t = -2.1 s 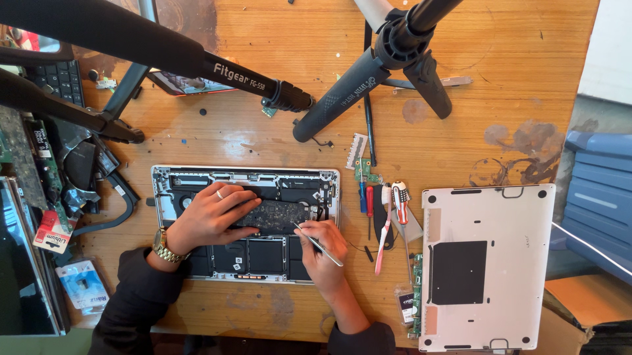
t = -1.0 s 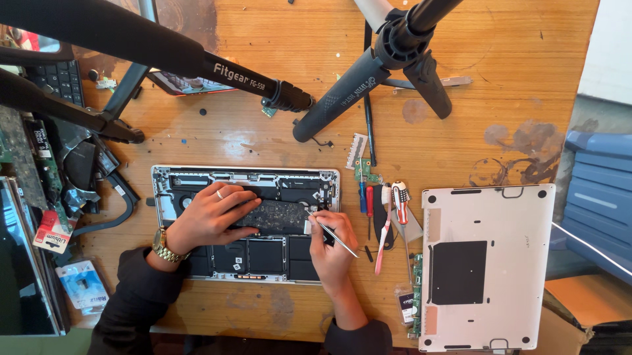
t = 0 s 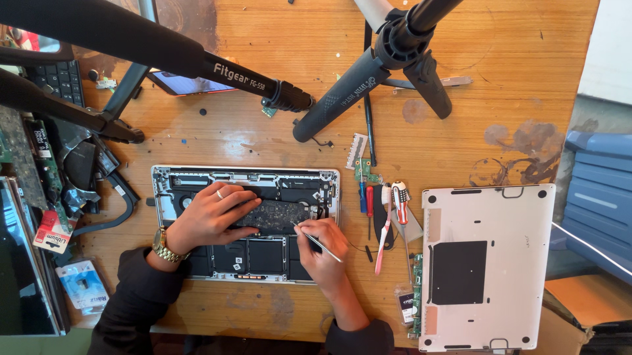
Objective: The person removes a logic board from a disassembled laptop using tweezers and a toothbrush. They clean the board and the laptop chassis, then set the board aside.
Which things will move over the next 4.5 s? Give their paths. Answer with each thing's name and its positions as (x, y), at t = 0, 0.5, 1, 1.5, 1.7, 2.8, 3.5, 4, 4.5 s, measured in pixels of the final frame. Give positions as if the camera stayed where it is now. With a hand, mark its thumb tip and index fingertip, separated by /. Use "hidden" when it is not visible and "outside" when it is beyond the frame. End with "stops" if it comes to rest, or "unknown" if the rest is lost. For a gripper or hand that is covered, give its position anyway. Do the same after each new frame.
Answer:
metal tweezers: (318, 243) (326, 241) (318, 254) (272, 235) stops
left hand: (258, 231)/(258, 202) (290, 321)/(306, 289) (297, 310)/(294, 257) stops
right hand: (299, 228)/(305, 230) (308, 220)/(318, 227) (293, 238)/(305, 236) (256, 231)/(261, 221) (260, 230)/(267, 225) (262, 227)/(269, 225) (263, 227)/(269, 224) stops

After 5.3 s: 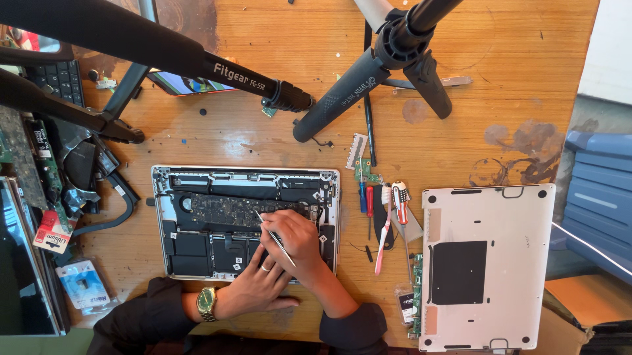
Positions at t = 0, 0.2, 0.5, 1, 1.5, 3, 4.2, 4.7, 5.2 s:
metal tweezers: (275, 239) (275, 239) (267, 246) (267, 244) (261, 257) (252, 245) stops
right hand: (262, 226)/(268, 225) (261, 227)/(266, 226) (252, 237)/(257, 234) (252, 236)/(256, 233) (246, 246)/(253, 247) (239, 234)/(244, 235) stops

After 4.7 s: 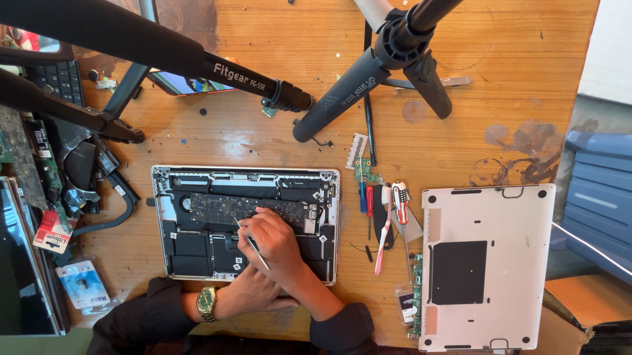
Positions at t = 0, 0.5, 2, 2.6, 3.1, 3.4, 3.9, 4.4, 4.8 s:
metal tweezers: (252, 245) (252, 245) (253, 248) (252, 245) (252, 243) (252, 243) (250, 242) (259, 243) (219, 232)
right hand: (240, 234)/(244, 234) (240, 235)/(244, 234) (242, 236)/(247, 238) (239, 235)/(243, 233) (239, 235)/(242, 233) (239, 235)/(242, 232) (237, 231)/(242, 231) (240, 234)/(247, 235) (203, 224)/(210, 223)

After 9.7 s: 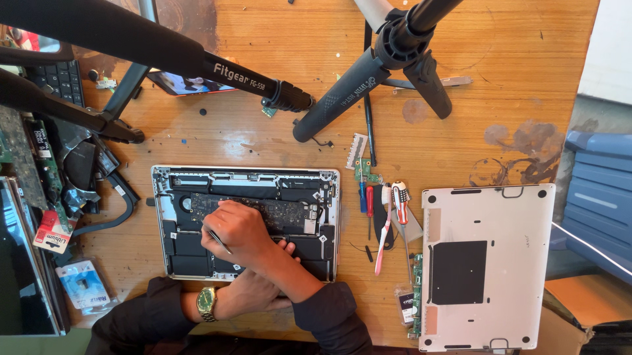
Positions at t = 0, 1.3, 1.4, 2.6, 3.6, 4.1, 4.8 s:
long dark logic board: (267, 213) (267, 213) (249, 213) (244, 218) (229, 235) stops
metal tweezers: (216, 239) hidden hidden (363, 262) stops
left hand: (294, 302)/(293, 257) (194, 220)/(188, 197) (193, 222)/(187, 197) (190, 220)/(184, 199) (169, 222)/(168, 222) (165, 221)/(168, 221) (163, 226)/(169, 226)
right hand: (204, 227)/(212, 231) (360, 265)/(349, 246) (360, 262)/(352, 245) (298, 249)/(307, 226) (302, 242)/(303, 239) (293, 257)/(295, 246) (299, 256)/(298, 244)

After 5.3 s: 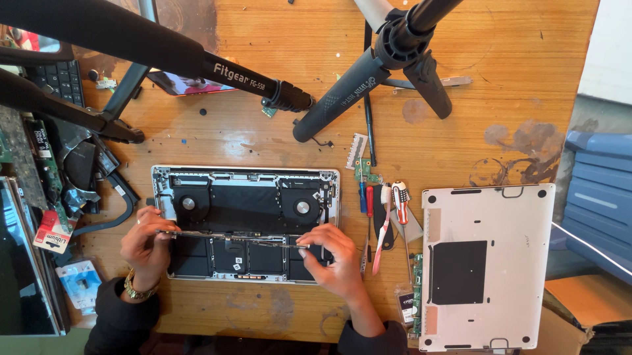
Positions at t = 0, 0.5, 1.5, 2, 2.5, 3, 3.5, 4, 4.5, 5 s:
long dark logic board: (233, 239) (233, 239) (233, 238) (233, 238) (234, 236) (234, 239) (232, 243) (233, 245) (237, 246) (233, 260)
left hand: (167, 230)/(172, 227) (169, 229)/(173, 226) (171, 228)/(174, 226) (170, 226)/(173, 225) (171, 224)/(173, 226) (172, 225)/(176, 226) (171, 225)/(174, 224) (172, 223)/(173, 215) (187, 251)/(175, 207) (191, 251)/(189, 226)
right hand: (302, 251)/(302, 244) (302, 252)/(301, 245) (302, 255)/(302, 246) (300, 257)/(301, 249) (300, 256)/(302, 243) (302, 251)/(304, 248) (300, 265)/(298, 258) (296, 269)/(295, 248) (298, 271)/(295, 253) (293, 287)/(295, 275)

